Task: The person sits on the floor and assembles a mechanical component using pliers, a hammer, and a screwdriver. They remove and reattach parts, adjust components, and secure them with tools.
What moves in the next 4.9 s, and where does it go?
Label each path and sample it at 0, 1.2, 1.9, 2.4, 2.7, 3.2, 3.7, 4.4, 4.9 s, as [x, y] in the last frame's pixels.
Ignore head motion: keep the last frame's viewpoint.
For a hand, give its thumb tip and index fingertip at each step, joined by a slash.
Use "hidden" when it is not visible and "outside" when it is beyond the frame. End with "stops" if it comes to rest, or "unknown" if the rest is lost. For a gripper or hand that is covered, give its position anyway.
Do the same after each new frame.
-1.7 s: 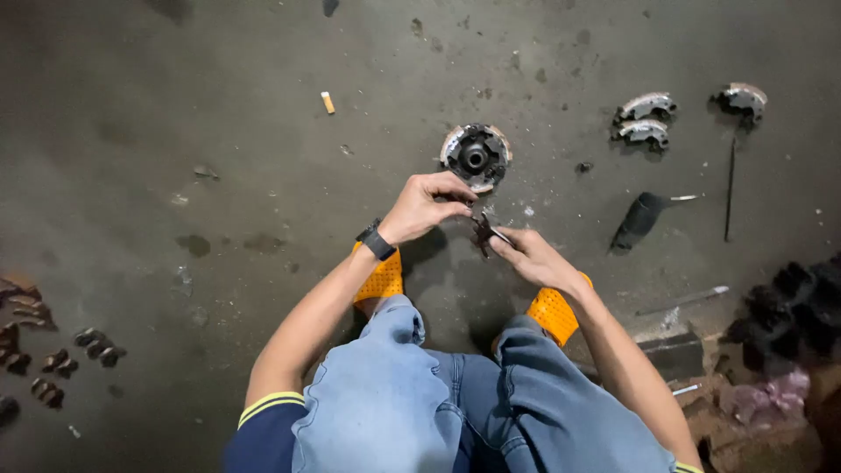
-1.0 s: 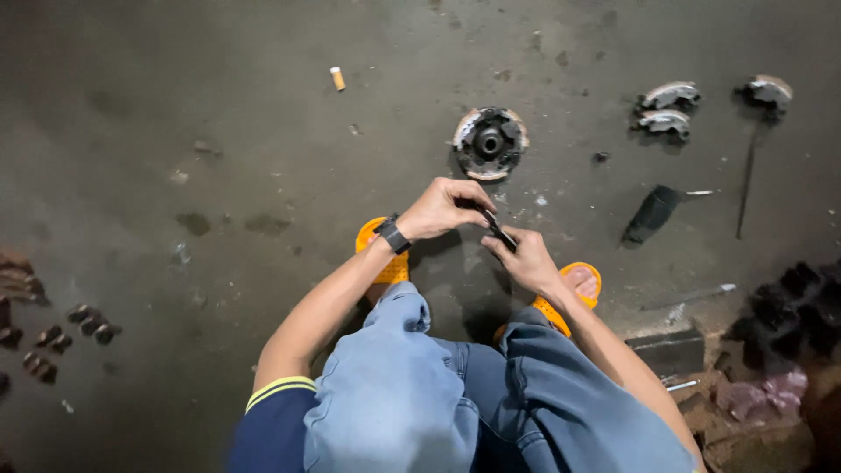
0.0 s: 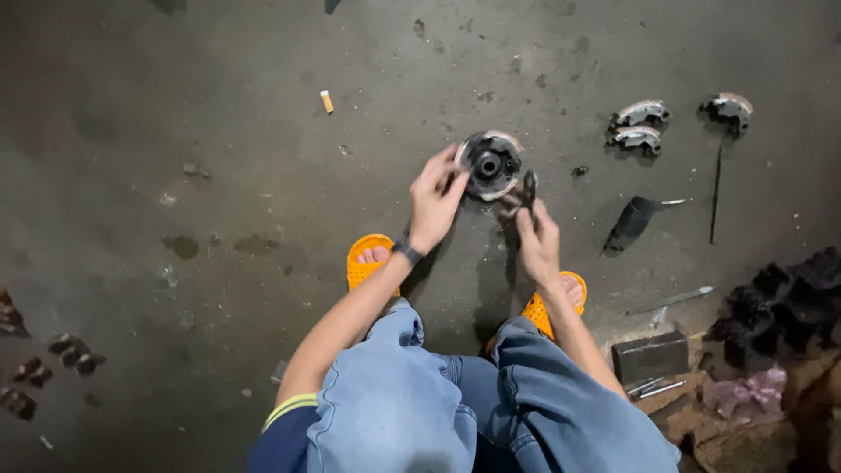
round clutch assembly with light-edged shoes: [489, 166] [502, 146] [503, 148] [503, 148] [503, 148] [503, 148] [503, 148] [502, 151] [525, 150]
metal pliers: [530, 200] [538, 185] [622, 252] [536, 239] [501, 242] [515, 244] [503, 252] [539, 144] [541, 208]
small dark spring: [456, 171] [507, 166] hidden hidden hidden hidden hidden hidden hidden
small dark spring: [580, 171] [580, 171] [589, 173] [532, 191] [497, 216] [508, 222] [500, 230] [471, 191] [514, 159]
left hand: [464, 170]/[463, 166] [508, 169]/[508, 166] [585, 180]/[592, 161] [538, 201]/[541, 188] [506, 230]/[508, 209] [519, 239]/[521, 221] [509, 246]/[515, 227] [473, 199]/[474, 194] [514, 161]/[517, 160]
right hand: [525, 208]/[512, 209] [548, 188]/[531, 194] [638, 231]/[633, 223] [556, 242]/[536, 248] [517, 243]/[514, 262] [522, 249]/[524, 261] [496, 257]/[513, 273] [544, 152]/[545, 165] [548, 209]/[527, 216]

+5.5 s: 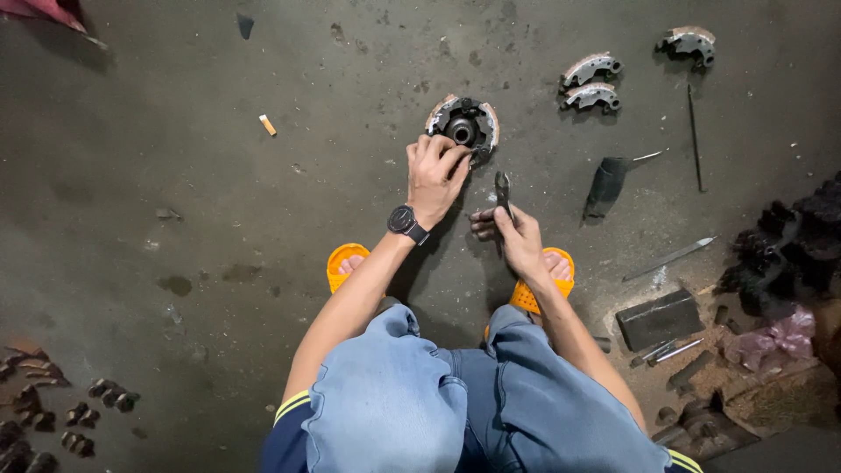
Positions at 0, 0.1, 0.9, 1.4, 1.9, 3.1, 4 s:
round clutch assembly with light-edged shoes: [463, 131] [463, 131] [472, 131] [471, 143] [433, 214] [441, 195] [443, 191]
metal pliers: [503, 201] [504, 196] [529, 149] [521, 145] stops
long thin spring hook tool: [694, 131] [694, 131] [694, 131] [695, 119] [686, 171] [445, 212] [451, 195]
left hand: [468, 154]/[465, 155] [469, 155]/[467, 155] [476, 167]/[468, 137] [480, 178]/[467, 110] [445, 245]/[435, 194] [425, 202]/[415, 173] [429, 193]/[420, 179]
right hand: [498, 207]/[481, 216] [498, 201]/[482, 210] [534, 182]/[555, 153] [690, 151]/[724, 136] [680, 156]/[679, 151] [450, 219]/[461, 226] [455, 215]/[463, 213]

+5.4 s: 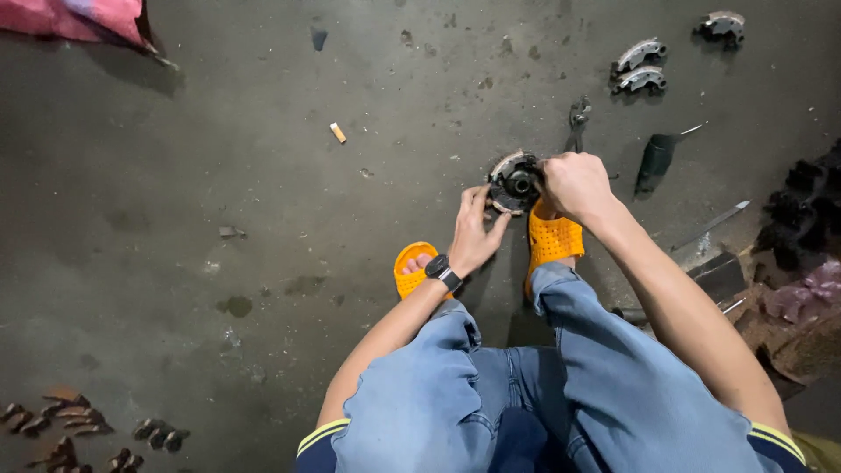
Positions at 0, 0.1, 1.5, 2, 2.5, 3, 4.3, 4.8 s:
round clutch assembly with light-edged shoes: [520, 183] [521, 181] [517, 181] [522, 173] [524, 181] [525, 177] [527, 181] [516, 146]
long thin spring hook tool: [539, 171] [536, 175] [496, 158] [565, 172] [543, 177] [521, 195] [566, 208] [618, 105]
left hand: [504, 213]/[490, 183] [503, 208]/[489, 179] [505, 168]/[492, 168] [520, 191]/[500, 150] [501, 198]/[493, 170] [508, 183]/[500, 162] [522, 213]/[508, 160] [485, 173]/[473, 120]
right hand: [539, 184]/[554, 186] [533, 182]/[550, 182] [510, 146]/[521, 151] [582, 183]/[593, 186] [543, 181]/[561, 181] [529, 204]/[528, 207] [566, 225]/[580, 221] [606, 126]/[603, 115]

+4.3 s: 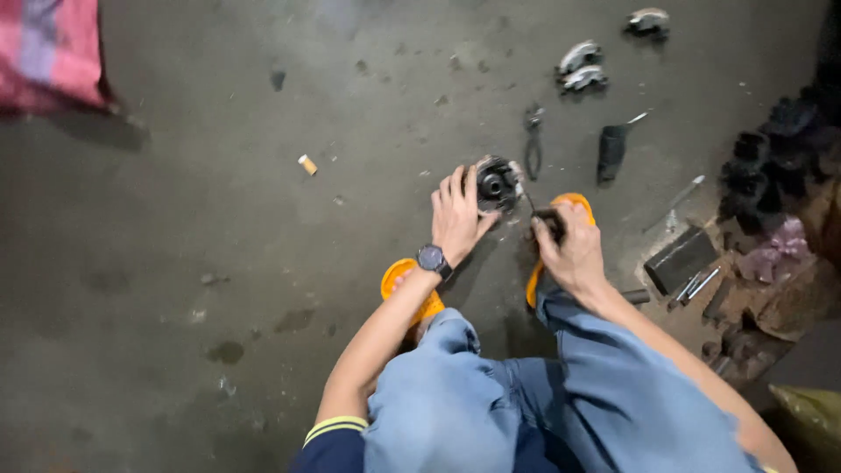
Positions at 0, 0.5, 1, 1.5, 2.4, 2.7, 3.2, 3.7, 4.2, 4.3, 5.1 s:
round clutch assembly with light-edged shoes: [494, 185] [478, 154] [477, 138] [478, 137] [477, 140] [469, 134] [463, 137] [454, 129] [458, 154] [467, 166] outside
metal pliers: [534, 139] [534, 139] [566, 124] [563, 120] [565, 118] [558, 121] [540, 121] [530, 117] [538, 154] [544, 158] [537, 170]
long thin spring hook tool: [532, 205] [564, 104] [578, 106] stops
left hand: [495, 216]/[473, 168] [453, 183]/[433, 135] [489, 167]/[467, 108] [505, 160]/[467, 104] [480, 157]/[506, 114] [502, 146]/[459, 101] [486, 167]/[483, 101] [487, 157]/[454, 103] [512, 172]/[478, 117] [521, 188]/[494, 127] [429, 224]/[418, 212]
right hand: [536, 221]/[548, 216] [558, 124]/[554, 114] [564, 142]/[578, 122] [580, 105]/[558, 114] [570, 99]/[552, 107] [565, 107]/[546, 110] [536, 111]/[535, 121] [526, 101]/[516, 109] [534, 146]/[545, 152] [530, 167]/[536, 169] outside

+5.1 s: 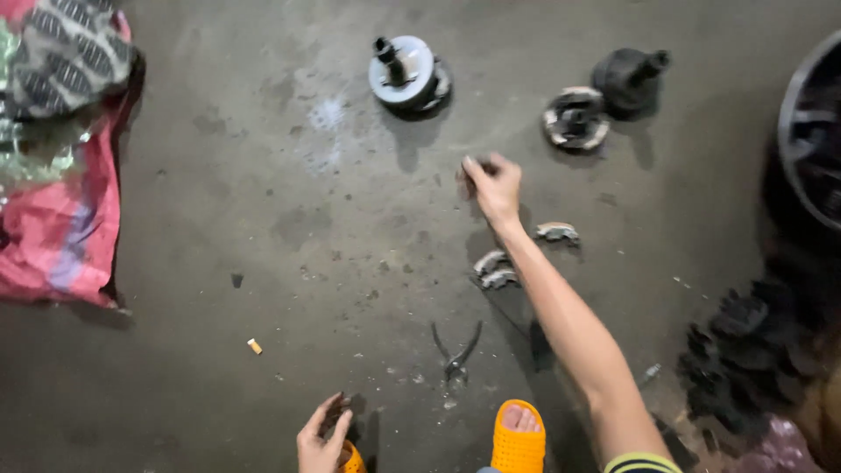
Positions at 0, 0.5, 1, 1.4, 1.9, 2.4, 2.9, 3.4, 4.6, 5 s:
screwdriver with thick black handle: [540, 346] [540, 346] [540, 346] [540, 346] [540, 346] [547, 333] [487, 397] [443, 372] [433, 382] [446, 359]
silver disc with shaft: [402, 71] [400, 64] [398, 163] [418, 207] stops
dark round clutch plate: [432, 87] [432, 87] [432, 87] [432, 87] [388, 285] [397, 344] [399, 344] [406, 356] [398, 332] [397, 329]
left hand: [347, 414]/[342, 397] [349, 407]/[347, 394] [363, 398]/[363, 384] [360, 337]/[339, 302] [389, 333]/[354, 284] [380, 401]/[360, 373] [404, 384]/[394, 325] [426, 378]/[389, 339] [406, 365]/[384, 311] [409, 354]/[387, 314]
right hand: [467, 159]/[466, 174] [399, 46]/[416, 46] [396, 132]/[410, 138] [436, 223]/[448, 188] [511, 370]/[515, 368] [536, 345]/[549, 331] [478, 405]/[479, 391] [432, 368]/[425, 357] [424, 381]/[415, 373] [450, 366]/[425, 354]

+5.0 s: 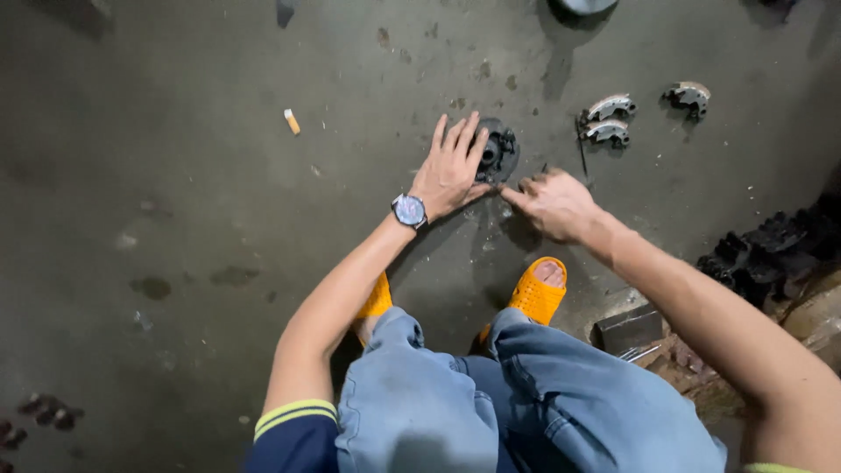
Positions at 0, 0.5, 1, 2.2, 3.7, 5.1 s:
screwdriver with thick black handle: [524, 201] [513, 218] [512, 219] [554, 233] [535, 183] [547, 241]
dark round clutch plate: [488, 152] [488, 158] [488, 156] [491, 156] [489, 179] [498, 179]
left hand: [484, 187]/[486, 131] [483, 189]/[485, 137] [481, 189]/[485, 137] [498, 201]/[497, 199] [490, 171]/[489, 137] [505, 156]/[499, 156]
right hand: [528, 210]/[502, 190] [500, 193]/[511, 191] [505, 214]/[500, 202] [550, 227]/[555, 223] [521, 180]/[516, 164] [536, 230]/[528, 231]

